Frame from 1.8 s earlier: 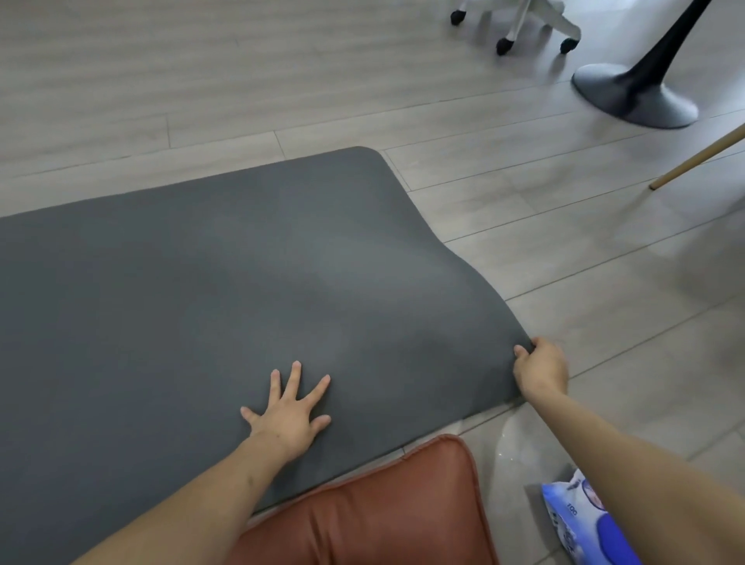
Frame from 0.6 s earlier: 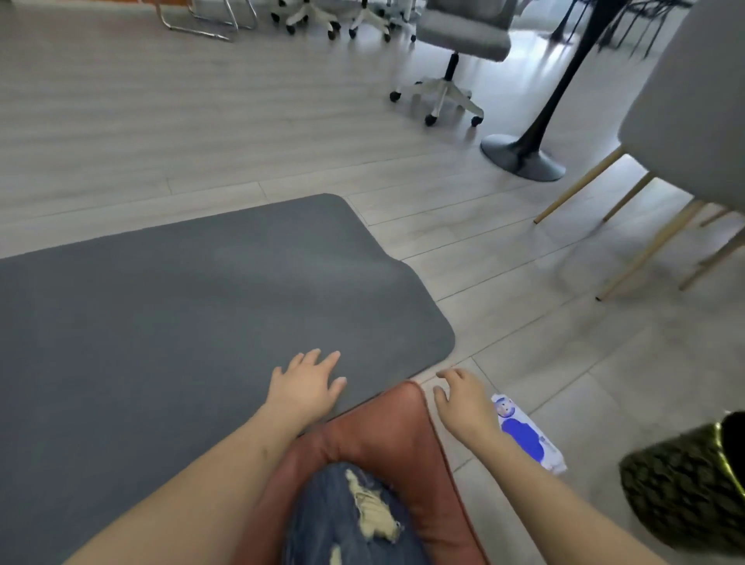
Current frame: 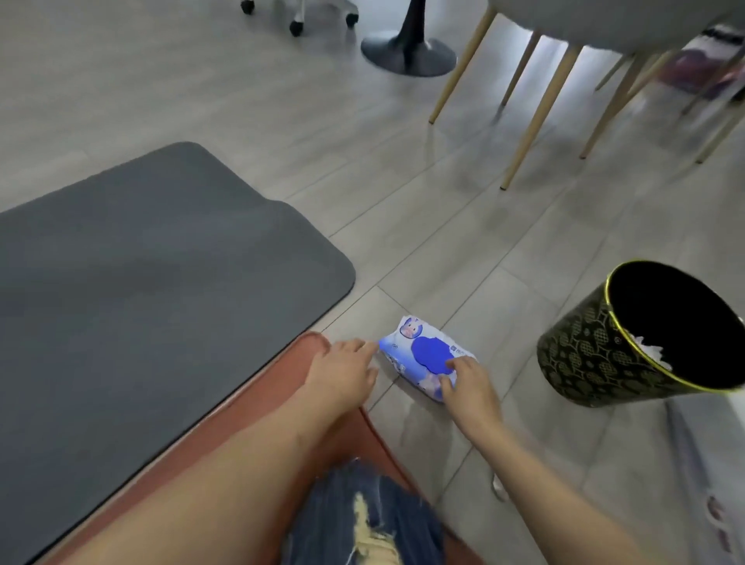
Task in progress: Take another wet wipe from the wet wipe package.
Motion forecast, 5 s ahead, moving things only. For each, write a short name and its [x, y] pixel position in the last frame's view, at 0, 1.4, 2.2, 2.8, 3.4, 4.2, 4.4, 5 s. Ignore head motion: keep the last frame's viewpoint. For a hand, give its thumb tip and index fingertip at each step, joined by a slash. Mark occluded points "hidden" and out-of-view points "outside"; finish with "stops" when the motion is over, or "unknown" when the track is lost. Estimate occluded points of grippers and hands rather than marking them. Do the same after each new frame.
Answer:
blue and white wet wipe package: [425, 355] [424, 361] [428, 361] [426, 357] [430, 358] [430, 357] [430, 358] [445, 364]
white wet wipe: hidden hidden [431, 357] [426, 354] [451, 340] hidden hidden hidden
left hand: [373, 367]/[375, 343] [408, 392]/[422, 362] [407, 393]/[421, 363] [407, 392]/[421, 363] [405, 391]/[421, 361] [382, 387]/[396, 355] [372, 386]/[385, 353] [350, 376]/[349, 340]
right hand: [444, 377]/[449, 365] [434, 353]/[429, 351] [445, 362]/[444, 362] [440, 351]/[441, 358] [472, 318]/[471, 322] [458, 340]/[452, 312] [464, 343]/[454, 321] [405, 347]/[395, 324]

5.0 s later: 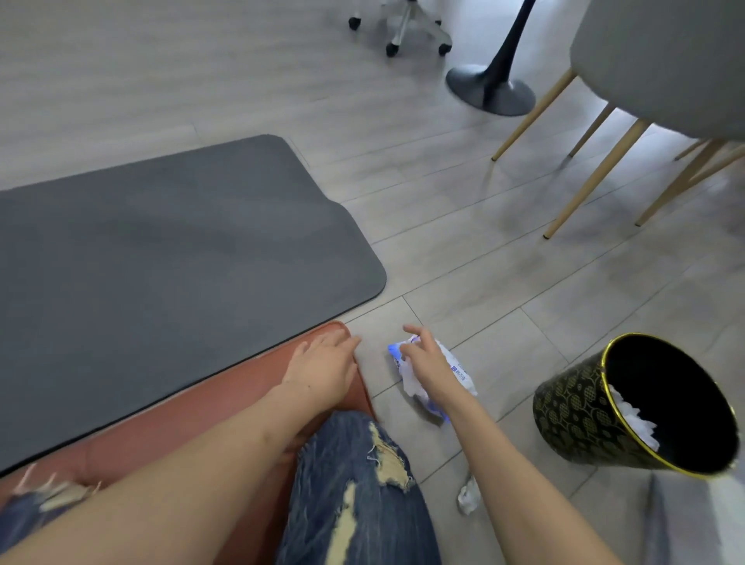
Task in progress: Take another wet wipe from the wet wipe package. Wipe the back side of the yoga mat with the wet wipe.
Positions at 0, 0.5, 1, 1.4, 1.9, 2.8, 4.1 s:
blue and white wet wipe package: [436, 375] [412, 378] [412, 378] [412, 378] hidden hidden hidden
white wet wipe: hidden [272, 365] [134, 382] [155, 268] [223, 205] [242, 229] [221, 144]
left hand: [354, 360]/[361, 332] [261, 364]/[264, 352] [99, 357]/[103, 362] [129, 244]/[136, 240] [196, 222]/[193, 205] [204, 196]/[197, 182] [173, 179]/[171, 169]
right hand: [405, 350]/[402, 330] [262, 323]/[282, 303] [137, 376]/[149, 337] [171, 256]/[174, 269] [241, 204]/[230, 197] [254, 212]/[256, 218] [223, 154]/[220, 150]

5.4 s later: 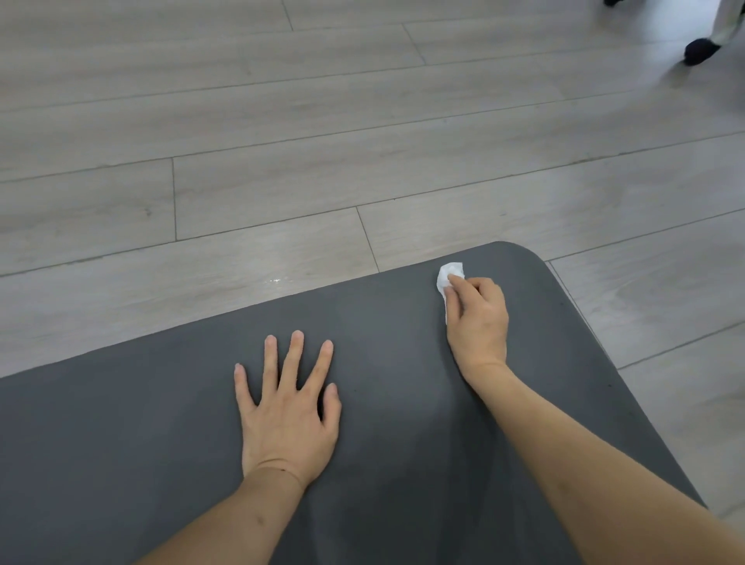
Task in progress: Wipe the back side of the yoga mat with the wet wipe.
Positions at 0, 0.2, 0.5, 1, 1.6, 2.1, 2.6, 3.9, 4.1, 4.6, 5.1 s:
white wet wipe: [449, 282] [449, 280] [449, 279] [526, 243] [457, 258] [450, 278] [447, 296] [539, 294] [438, 338] [504, 340] [515, 340]
left hand: [326, 388]/[321, 346] [332, 354]/[328, 347] [330, 346]/[324, 309] [332, 345]/[325, 309] [331, 345]/[325, 309] [332, 346]/[328, 309] [340, 348]/[341, 313] stops
right hand: [454, 293]/[453, 280] [453, 291]/[453, 282] [453, 290]/[452, 283] [541, 256]/[535, 251] [470, 281]/[463, 268] [463, 315]/[452, 300] [455, 320]/[442, 306] [553, 315]/[558, 308] [458, 367]/[449, 360] [511, 376]/[511, 363] [512, 363]/[507, 351]

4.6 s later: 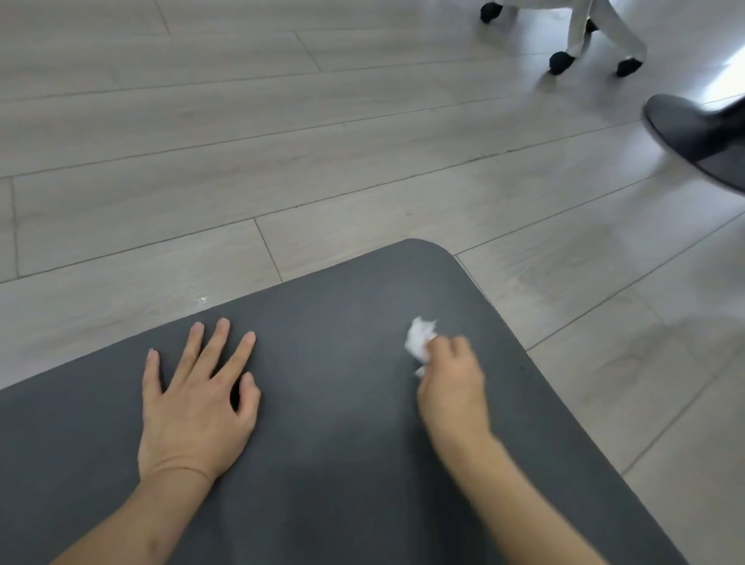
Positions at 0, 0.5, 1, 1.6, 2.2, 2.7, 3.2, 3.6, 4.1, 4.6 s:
white wet wipe: [420, 340] [430, 338] [415, 352] [431, 362] [429, 359] [505, 334] [493, 347] [503, 348] [499, 360] [506, 369]
left hand: [243, 377]/[242, 336] [243, 375]/[242, 335] [243, 374]/[244, 335] [248, 377]/[257, 344] [298, 472]/[293, 419] [296, 469]/[292, 417] [297, 470]/[292, 418] [301, 470]/[292, 418] [304, 469]/[293, 417] [312, 473]/[304, 416]
right hand: [431, 375]/[429, 362] [429, 363]/[424, 350] [429, 383]/[420, 370] [447, 377]/[442, 367] [439, 377]/[440, 374] [525, 350]/[524, 360] [509, 366]/[507, 373] [529, 361]/[525, 365] [528, 376]/[524, 379] [539, 382]/[534, 384]

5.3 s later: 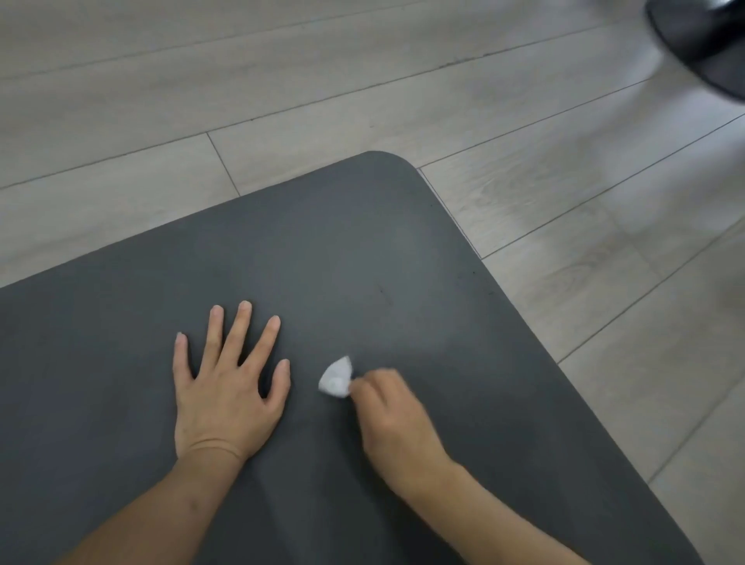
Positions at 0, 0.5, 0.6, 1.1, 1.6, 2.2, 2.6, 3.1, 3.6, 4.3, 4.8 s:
white wet wipe: [336, 379] [346, 383] [363, 381] [368, 379] [386, 370] [389, 382] [391, 381] [504, 329] [516, 330] [407, 436] [389, 478]
left hand: [278, 362]/[268, 319] [280, 361]/[267, 318] [282, 362]/[270, 319] [284, 364]/[269, 319] [286, 364]/[271, 319] [272, 369]/[267, 341] [322, 456]/[296, 403] [329, 458]/[308, 401] stops
right hand: [375, 399]/[363, 393] [380, 400]/[371, 400] [400, 380]/[397, 383] [407, 379]/[403, 382] [422, 382]/[417, 381] [407, 398]/[401, 399] [412, 396]/[409, 400] [521, 341]/[528, 340] [538, 345]/[537, 343] [438, 472]/[430, 465] [429, 512]/[416, 504]

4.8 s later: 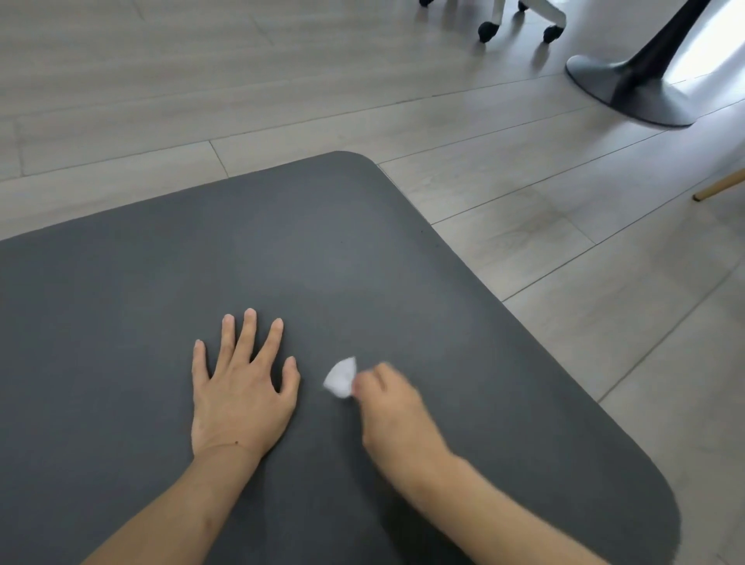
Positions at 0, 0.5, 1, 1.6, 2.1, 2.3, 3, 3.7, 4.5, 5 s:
white wet wipe: [341, 379] [353, 380] [399, 363] [350, 423] [369, 426] [487, 326] [471, 360] [471, 357] [516, 329] [520, 344]
left hand: [286, 357]/[272, 318] [286, 357]/[273, 317] [287, 357]/[274, 317] [285, 357]/[272, 317] [286, 356]/[273, 316] [286, 356]/[272, 316] [288, 362]/[287, 340] [348, 473]/[332, 418] stops
right hand: [378, 410]/[366, 402] [382, 405]/[372, 401] [423, 396]/[414, 388] [388, 445]/[378, 445] [401, 441]/[398, 449] [508, 338]/[509, 341] [491, 366]/[484, 363] [482, 378]/[485, 365] [532, 342]/[531, 348] [540, 357]/[540, 363]

